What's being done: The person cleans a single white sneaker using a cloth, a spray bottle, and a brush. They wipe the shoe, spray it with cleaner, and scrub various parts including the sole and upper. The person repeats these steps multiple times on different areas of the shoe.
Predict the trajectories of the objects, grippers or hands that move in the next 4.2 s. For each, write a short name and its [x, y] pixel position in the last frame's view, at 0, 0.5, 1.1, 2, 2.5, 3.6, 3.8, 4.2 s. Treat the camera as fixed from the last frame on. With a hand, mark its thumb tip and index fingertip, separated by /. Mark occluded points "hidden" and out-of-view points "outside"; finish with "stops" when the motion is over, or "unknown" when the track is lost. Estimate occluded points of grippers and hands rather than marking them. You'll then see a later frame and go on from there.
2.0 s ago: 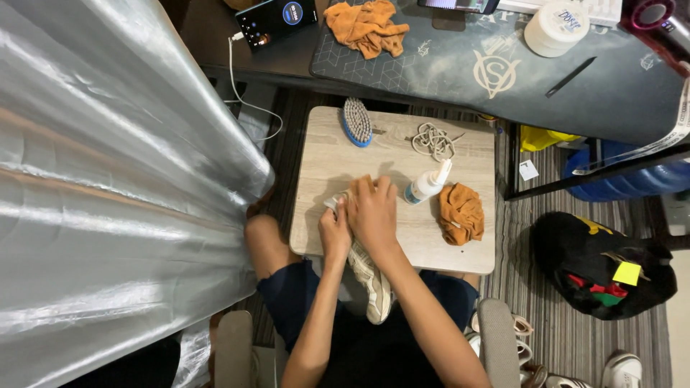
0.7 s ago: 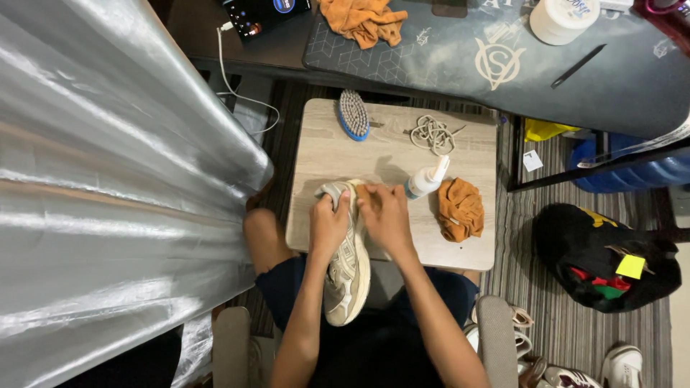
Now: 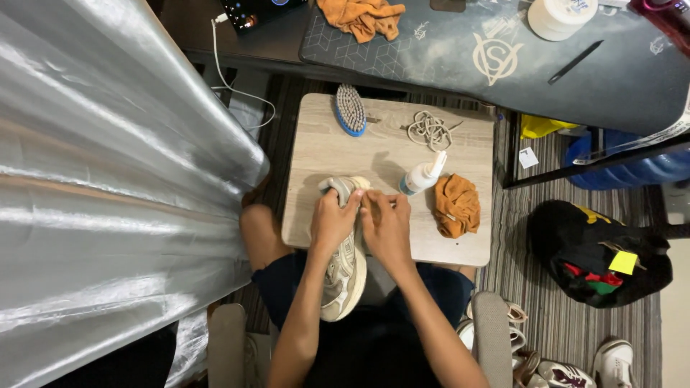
small wooden scrub brush: [369, 205] [360, 168] [369, 182] [369, 182] [371, 190] [362, 213] [366, 197] [370, 180]
right hand: [362, 211]/[369, 195] [356, 173]/[361, 159] [368, 187]/[373, 176] [365, 188]/[372, 176] [367, 194]/[374, 181] [357, 220]/[365, 204] [361, 202]/[368, 187] [368, 185]/[374, 172]

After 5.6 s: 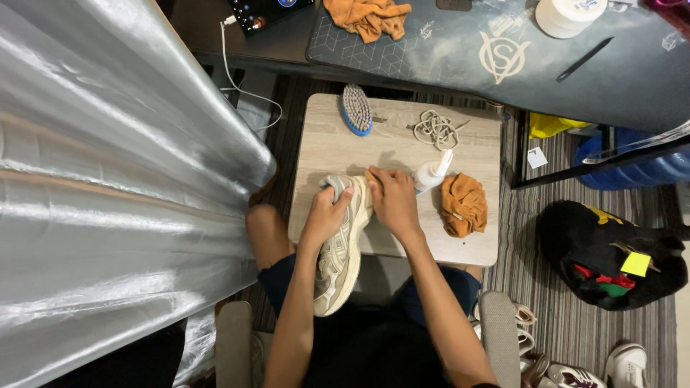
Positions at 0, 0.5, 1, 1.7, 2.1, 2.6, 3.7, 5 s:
small wooden scrub brush: [373, 179] [369, 196] [368, 196] [370, 183] [369, 212] [373, 182] [372, 185] [365, 207]
right hand: [370, 183]/[370, 170] [367, 203]/[367, 189] [365, 205]/[368, 191] [368, 189]/[374, 179] [364, 217]/[370, 203] [369, 185]/[376, 172] [367, 188]/[373, 176] [360, 210]/[366, 199]

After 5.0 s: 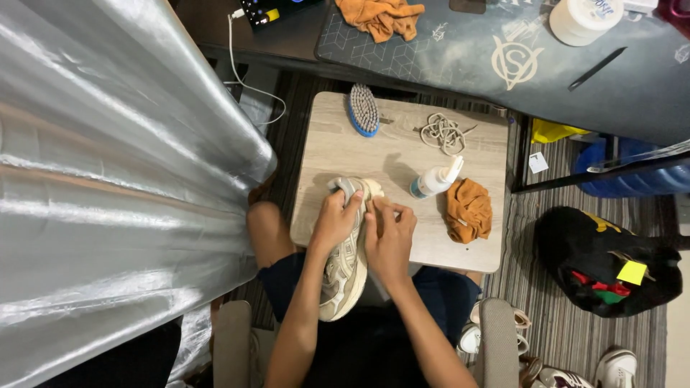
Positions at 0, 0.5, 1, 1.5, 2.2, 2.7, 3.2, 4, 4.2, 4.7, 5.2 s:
small wooden scrub brush: [373, 210] [379, 178] [375, 199] [379, 191] [374, 177] [367, 203] [363, 186] [369, 176] [370, 179] [365, 195] [369, 194]
left hand: [362, 190]/[354, 210] [366, 191]/[355, 211] [365, 189]/[358, 208] [369, 187]/[360, 207] [360, 191]/[354, 210] [357, 188]/[351, 207] [349, 185]/[341, 204] [357, 190]/[351, 207] stops
right hand: [367, 212]/[374, 202] [374, 182]/[382, 170] [367, 203]/[378, 190] [372, 195]/[384, 181] [369, 179]/[375, 167] [362, 210]/[368, 194] [358, 192]/[363, 178] [365, 181]/[370, 168] [366, 185]/[371, 171] [360, 201]/[370, 188] [363, 198]/[372, 186]

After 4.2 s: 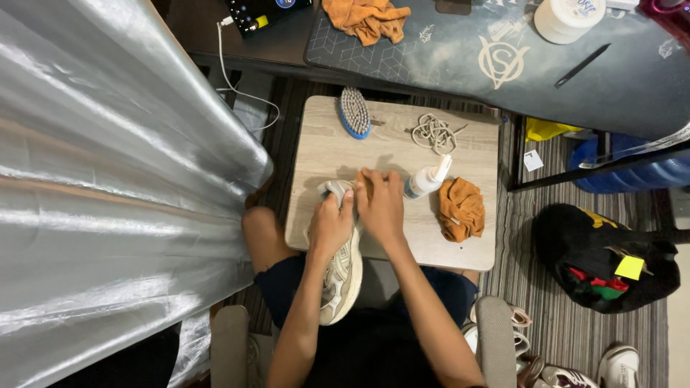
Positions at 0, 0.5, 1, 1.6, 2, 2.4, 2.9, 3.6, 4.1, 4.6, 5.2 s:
small wooden scrub brush: [363, 181] [359, 197] [362, 195] [364, 176] [359, 213] [363, 179] [361, 208] [362, 205] [358, 177] [358, 203] [362, 197]
right hand: [359, 187]/[364, 173] [353, 202]/[363, 190] [356, 200]/[366, 187] [359, 179]/[367, 167] [352, 216]/[359, 199] [357, 183]/[364, 171] [355, 216]/[365, 199] [355, 207]/[364, 192] [354, 180]/[363, 167] [351, 209]/[359, 191] [357, 203]/[366, 188]

